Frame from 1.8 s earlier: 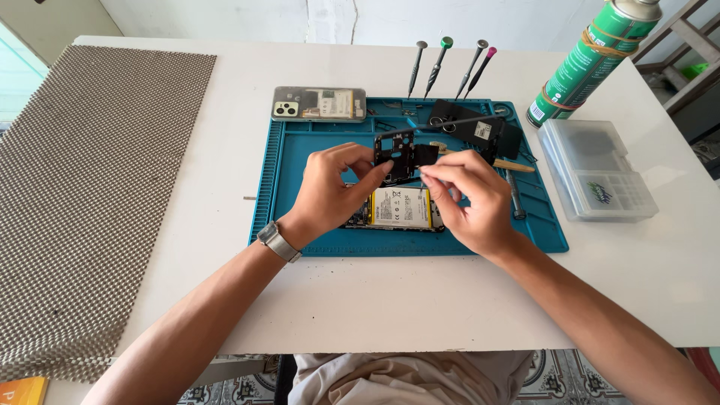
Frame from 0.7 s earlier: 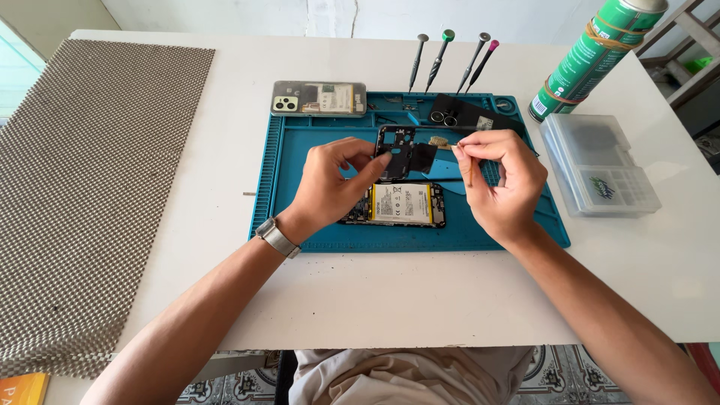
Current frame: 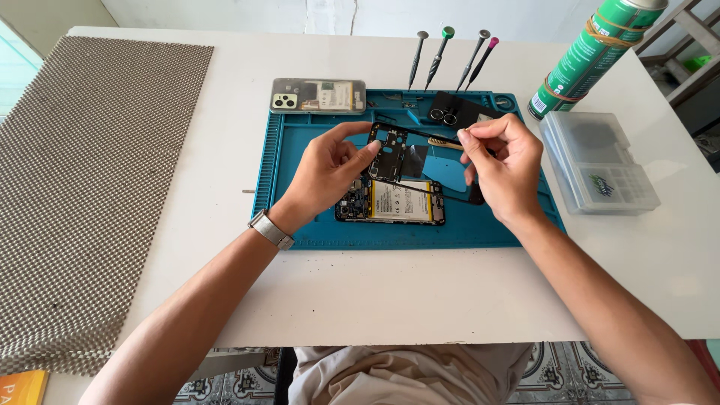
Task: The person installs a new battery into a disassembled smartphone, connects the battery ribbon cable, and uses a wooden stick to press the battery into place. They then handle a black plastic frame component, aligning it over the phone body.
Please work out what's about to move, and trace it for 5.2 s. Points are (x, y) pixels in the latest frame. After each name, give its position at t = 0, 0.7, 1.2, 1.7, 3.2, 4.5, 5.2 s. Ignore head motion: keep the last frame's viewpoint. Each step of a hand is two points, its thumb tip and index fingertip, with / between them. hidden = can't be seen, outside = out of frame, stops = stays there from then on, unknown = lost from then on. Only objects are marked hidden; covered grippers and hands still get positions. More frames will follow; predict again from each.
black plastic phone frame: (425, 163) (426, 167) (407, 130) (399, 139) (410, 162) (413, 173) (417, 176)
left hand: (376, 149)/(370, 129) (388, 188)/(384, 127) (360, 131)/(354, 130) (362, 131)/(355, 134) (379, 150)/(371, 149) (383, 157)/(377, 155) (384, 160)/(378, 157)
right hand: (462, 134)/(474, 141) (455, 144)/(462, 147) (483, 122)/(492, 128) (445, 153)/(442, 145) (421, 185)/(416, 178) (416, 184)/(403, 165) (415, 199)/(392, 183)

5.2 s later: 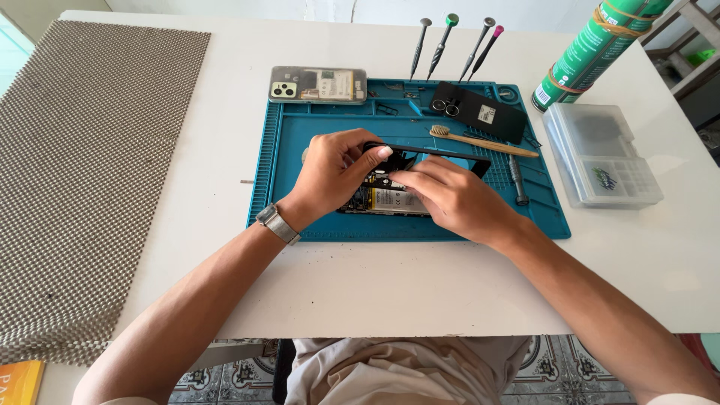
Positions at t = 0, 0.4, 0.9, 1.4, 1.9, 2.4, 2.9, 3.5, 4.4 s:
black plastic phone frame: (421, 169) (417, 159) (417, 160) (420, 161) (433, 156) stops
left hand: (387, 152)/(381, 149) (384, 146)/(379, 143) (385, 147)/(378, 145) (388, 151)/(381, 147) (397, 166)/(393, 154) (397, 168)/(395, 154) (393, 160)/(391, 149) stops
right hand: (418, 192)/(395, 176) (416, 175)/(410, 168) (417, 183)/(411, 171) (411, 181)/(412, 177) (419, 172)/(419, 169) (421, 174)/(421, 166) (423, 176)/(420, 160) stops

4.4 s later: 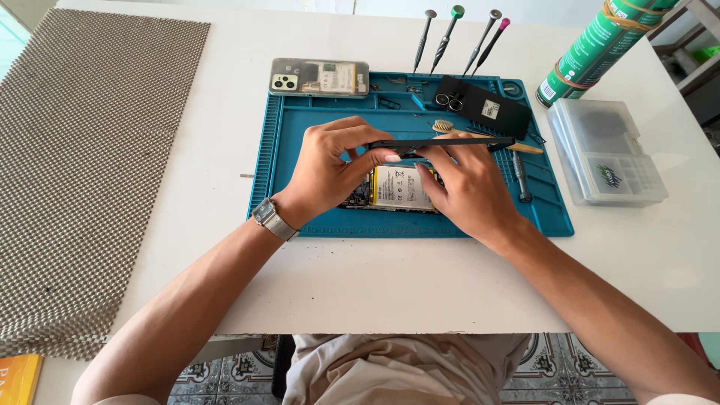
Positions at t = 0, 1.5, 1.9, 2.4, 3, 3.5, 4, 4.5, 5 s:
black plastic phone frame: (436, 146) (440, 150) (442, 151) (443, 151) (442, 152) (441, 155) (421, 144) (410, 151) (406, 155)
left hand: (396, 157)/(394, 143) (400, 171)/(396, 150) (400, 175)/(398, 155) (401, 175)/(398, 153) (401, 176)/(399, 155) (401, 176)/(400, 157) (385, 133)/(378, 127) (373, 118)/(371, 128) (374, 116)/(373, 133)
right hand: (421, 171)/(420, 153) (421, 167)/(426, 153) (423, 166)/(429, 156) (423, 166)/(424, 155) (419, 166)/(428, 154) (421, 167)/(427, 159) (413, 174)/(416, 170) (400, 192)/(404, 178) (402, 195)/(405, 184)

